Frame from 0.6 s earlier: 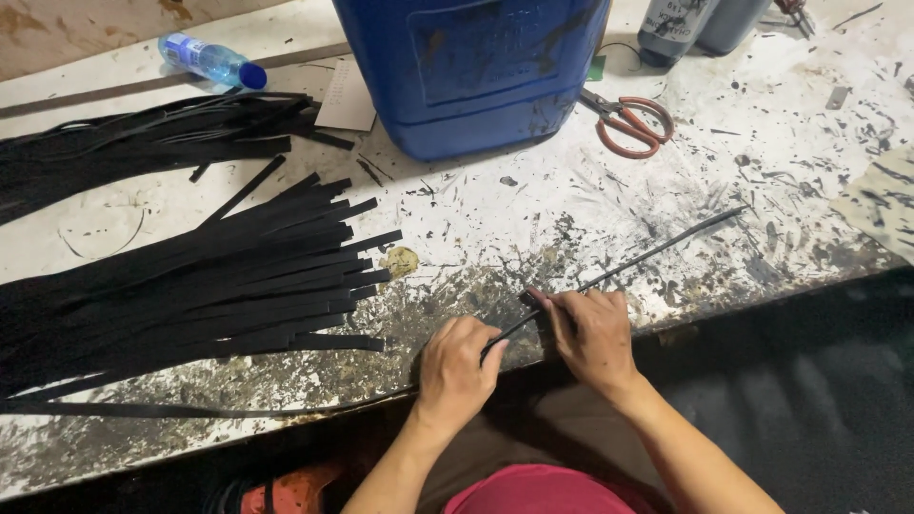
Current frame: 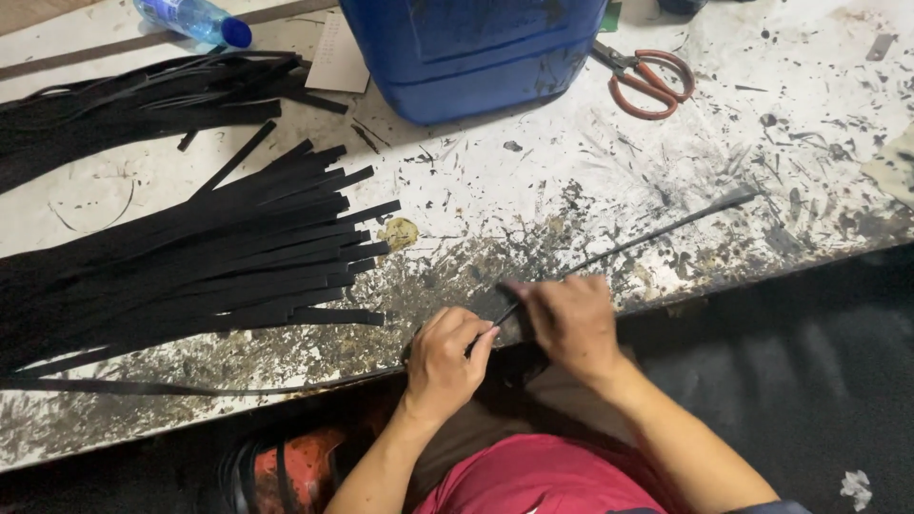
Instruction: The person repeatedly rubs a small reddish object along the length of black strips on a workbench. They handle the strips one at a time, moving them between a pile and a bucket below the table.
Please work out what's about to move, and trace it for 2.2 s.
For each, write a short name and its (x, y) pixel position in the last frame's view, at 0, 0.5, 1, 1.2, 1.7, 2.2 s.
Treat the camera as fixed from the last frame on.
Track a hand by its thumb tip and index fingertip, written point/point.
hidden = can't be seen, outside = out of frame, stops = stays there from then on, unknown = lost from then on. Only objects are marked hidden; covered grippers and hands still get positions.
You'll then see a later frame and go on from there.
long black strip: (497, 321) (493, 320) (475, 329) (476, 329) (499, 313) (487, 322)
small reddish rubbing tool: (514, 288) (515, 285) (477, 305) (487, 299) (526, 271) (482, 314)
left hand: (495, 331)/(491, 330) (490, 330)/(484, 331) (471, 337)/(466, 339) (473, 335)/(467, 339) (499, 321)/(493, 316) (492, 330)/(487, 330)
right hand: (526, 296)/(527, 299) (526, 293)/(528, 295) (495, 313)/(500, 314) (502, 302)/(506, 304) (532, 279)/(535, 279) (509, 312)/(511, 313)

